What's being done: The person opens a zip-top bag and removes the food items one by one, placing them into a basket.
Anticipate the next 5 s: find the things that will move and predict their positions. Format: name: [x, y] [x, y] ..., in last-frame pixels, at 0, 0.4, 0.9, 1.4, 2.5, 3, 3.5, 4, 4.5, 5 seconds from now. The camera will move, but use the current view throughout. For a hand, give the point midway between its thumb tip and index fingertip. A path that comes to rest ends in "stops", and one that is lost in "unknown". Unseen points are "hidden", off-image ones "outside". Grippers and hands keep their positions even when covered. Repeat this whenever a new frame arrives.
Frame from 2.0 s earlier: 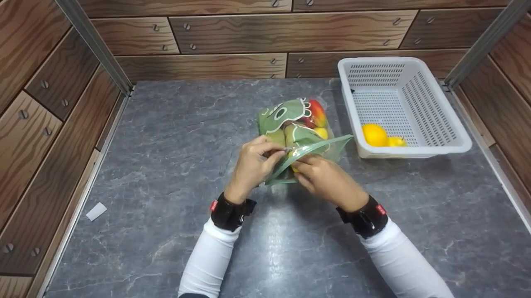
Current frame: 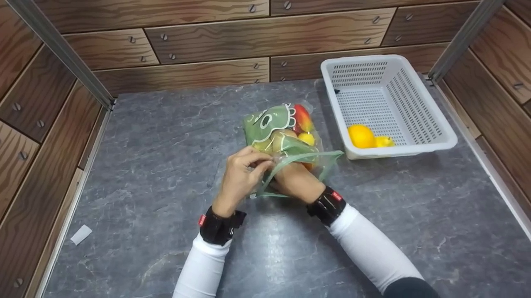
dark green avocado: hidden hidden [283, 182] [293, 180] [317, 159] [334, 136] [353, 125] [375, 119] [391, 120] [401, 126]
right hand: [274, 172] [278, 176] [288, 186] [297, 184] [321, 163] [339, 140] [357, 129] [379, 122] [394, 122] [402, 125]

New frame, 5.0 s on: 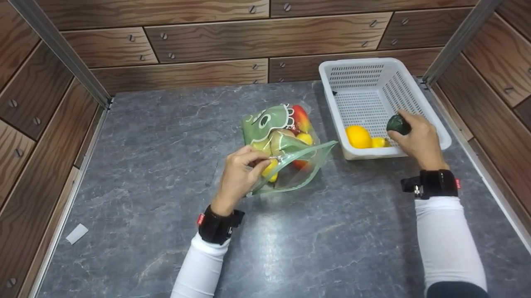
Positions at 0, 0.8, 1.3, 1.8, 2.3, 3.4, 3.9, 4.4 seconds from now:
dark green avocado: [398, 126] [398, 134] [398, 139] [404, 144] stops
right hand: [398, 126] [401, 137] [398, 141] [396, 120] [355, 135] [281, 177] [274, 172] [274, 176]

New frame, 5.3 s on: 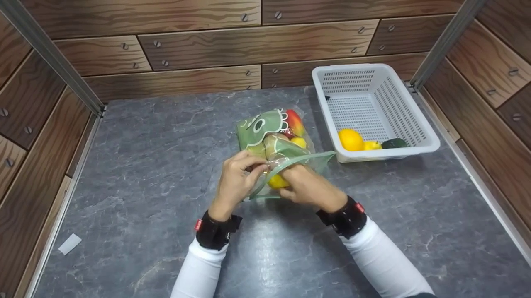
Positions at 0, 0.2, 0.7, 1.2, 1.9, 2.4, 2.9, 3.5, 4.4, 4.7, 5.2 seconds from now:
yellow pear: [278, 180] [280, 180] [281, 181] [289, 181] [312, 169] [328, 153] [342, 139] [361, 121] [356, 116] [351, 117] [344, 119]
right hand: [281, 182] [284, 185] [285, 183] [292, 182] [314, 170] [331, 154] [345, 142] [366, 124] [359, 119] [354, 120] [348, 123]

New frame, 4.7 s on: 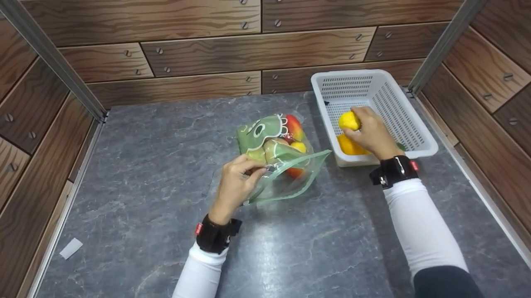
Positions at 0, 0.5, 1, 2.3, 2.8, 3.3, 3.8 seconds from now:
yellow pear: [349, 122] [343, 124] [339, 124] [340, 128] stops
right hand: [353, 124] [347, 127] [342, 128] [345, 132] [346, 119] [317, 162] [291, 184]

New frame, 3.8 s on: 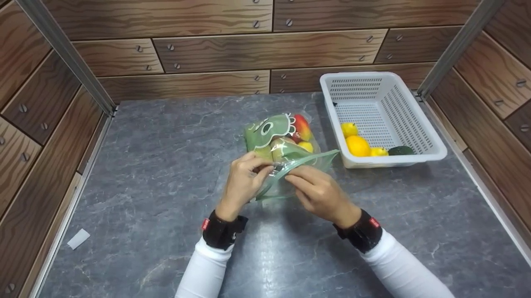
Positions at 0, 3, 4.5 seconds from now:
red-yellow peach: hidden [295, 179] [310, 175]
right hand: [298, 183] [299, 182] [316, 178]

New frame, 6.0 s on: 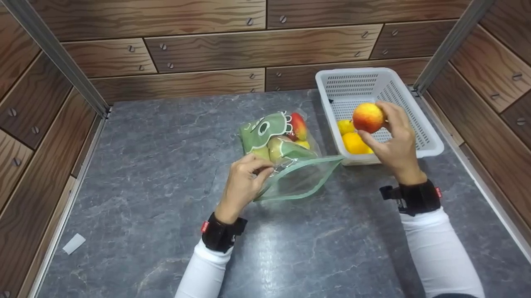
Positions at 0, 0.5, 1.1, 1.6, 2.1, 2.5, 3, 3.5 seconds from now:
red-yellow peach: [368, 118] [375, 114] [376, 111] [373, 118] [369, 126] [367, 129] [364, 133] [363, 133]
right hand: [372, 124] [378, 119] [380, 115] [377, 121] [374, 129] [371, 135] [372, 136] [368, 127]

